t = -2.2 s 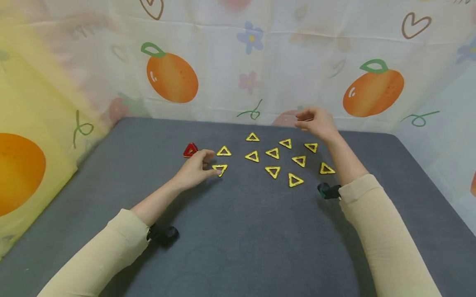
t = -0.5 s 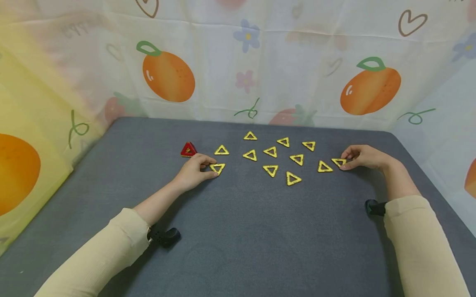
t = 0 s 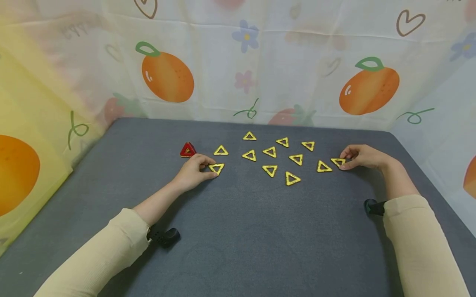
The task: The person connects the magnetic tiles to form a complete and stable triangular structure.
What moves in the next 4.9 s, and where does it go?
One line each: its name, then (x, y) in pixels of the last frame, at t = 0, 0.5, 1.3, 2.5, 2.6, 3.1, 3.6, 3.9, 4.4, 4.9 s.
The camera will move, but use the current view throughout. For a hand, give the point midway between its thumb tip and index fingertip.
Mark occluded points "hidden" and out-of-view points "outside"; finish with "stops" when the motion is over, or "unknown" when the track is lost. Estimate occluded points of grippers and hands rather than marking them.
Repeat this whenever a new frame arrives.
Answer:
yellow and red triangular magnetic tile: (338, 163) (341, 160) (287, 168) (249, 208) stops
yellow and red triangular magnetic tile: (217, 168) (217, 168) (217, 168) (217, 168) (217, 168) (217, 168) (217, 168) (217, 167) (229, 178) (237, 197)
right hand: (334, 163) (338, 158) (286, 168) (244, 203) (244, 204) stops

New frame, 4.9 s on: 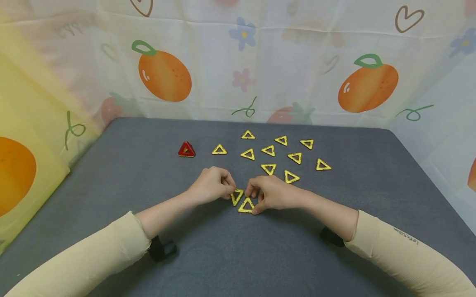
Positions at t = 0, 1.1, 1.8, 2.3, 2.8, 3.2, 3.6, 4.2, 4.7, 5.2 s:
yellow and red triangular magnetic tile: (236, 196) (243, 203) stops
left hand: (230, 189) (240, 203) stops
right hand: (245, 205) (247, 205) (247, 205) (268, 172) (312, 155) (318, 159) (315, 162) (315, 164) (313, 165) (311, 165)

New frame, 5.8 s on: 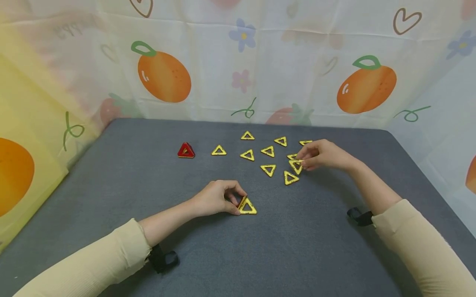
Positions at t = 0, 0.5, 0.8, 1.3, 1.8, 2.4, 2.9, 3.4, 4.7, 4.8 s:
yellow and red triangular magnetic tile: (297, 166) (267, 188) (259, 197) (255, 201) (255, 201) (251, 203) stops
right hand: (294, 163) (265, 182) (257, 191) (254, 195) (249, 201) (246, 203) (244, 204) (245, 204) (286, 159) (293, 153)

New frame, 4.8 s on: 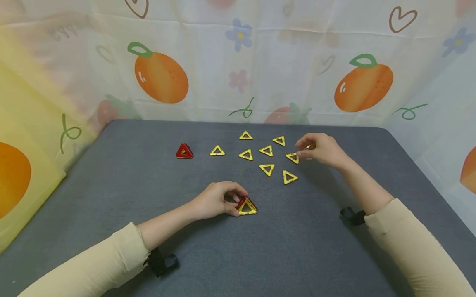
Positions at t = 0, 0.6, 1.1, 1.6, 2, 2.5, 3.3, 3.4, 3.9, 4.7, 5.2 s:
yellow and red triangular magnetic tile: (305, 143) (305, 143) (305, 143) (309, 145) (310, 144) (309, 138) (283, 157) (277, 160) (248, 199) (245, 207) (246, 207)
right hand: (291, 152) (306, 142) (302, 142) (305, 145) (308, 142) (306, 135) (277, 157) (271, 160) (250, 194) (243, 203) (247, 206)

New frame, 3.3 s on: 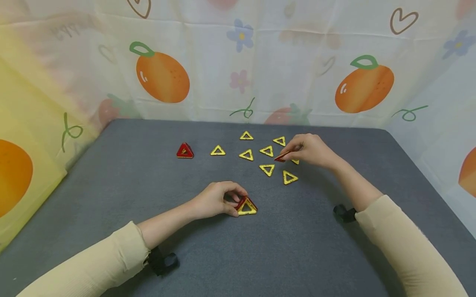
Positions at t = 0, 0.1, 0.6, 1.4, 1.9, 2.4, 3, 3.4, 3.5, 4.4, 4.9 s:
yellow and red triangular magnetic tile: (248, 210) (248, 210) (247, 210) (247, 212) (246, 212) (246, 212) (246, 213) (243, 202) (240, 200) (192, 174) (176, 170)
yellow and red triangular magnetic tile: (242, 204) (242, 204) (241, 203) (241, 205) (242, 204) (243, 205) (243, 205) (239, 195) (236, 192) (188, 168) (173, 164)
yellow and red triangular magnetic tile: (251, 204) (251, 204) (251, 204) (250, 205) (250, 204) (250, 205) (250, 205) (246, 195) (243, 192) (194, 168) (179, 163)
yellow and red triangular magnetic tile: (283, 157) (277, 160) (248, 199) (246, 206) (246, 207) (246, 207) (246, 207) (242, 197) (239, 194) (191, 169) (175, 166)
left hand: (239, 205) (239, 205) (239, 205) (238, 205) (234, 206) (239, 207) (239, 207) (235, 198) (232, 194) (185, 168) (170, 166)
right hand: (277, 157) (271, 160) (250, 194) (243, 203) (247, 206) (246, 206) (246, 206) (243, 199) (240, 195) (193, 169) (178, 167)

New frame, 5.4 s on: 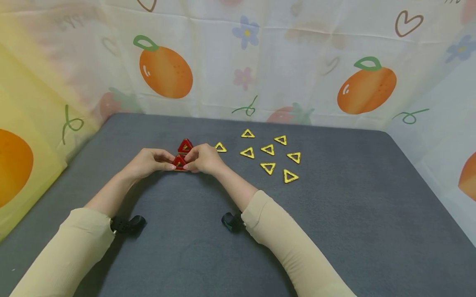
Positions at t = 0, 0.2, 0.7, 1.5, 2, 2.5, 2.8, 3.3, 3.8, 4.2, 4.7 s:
left hand: (173, 164) (174, 165) (174, 165) (172, 156) (173, 139) (213, 133) (222, 135) (218, 143) stops
right hand: (181, 164) (181, 165) (182, 166) (185, 159) (231, 142) (283, 144) (292, 151) (287, 162) (286, 169) stops

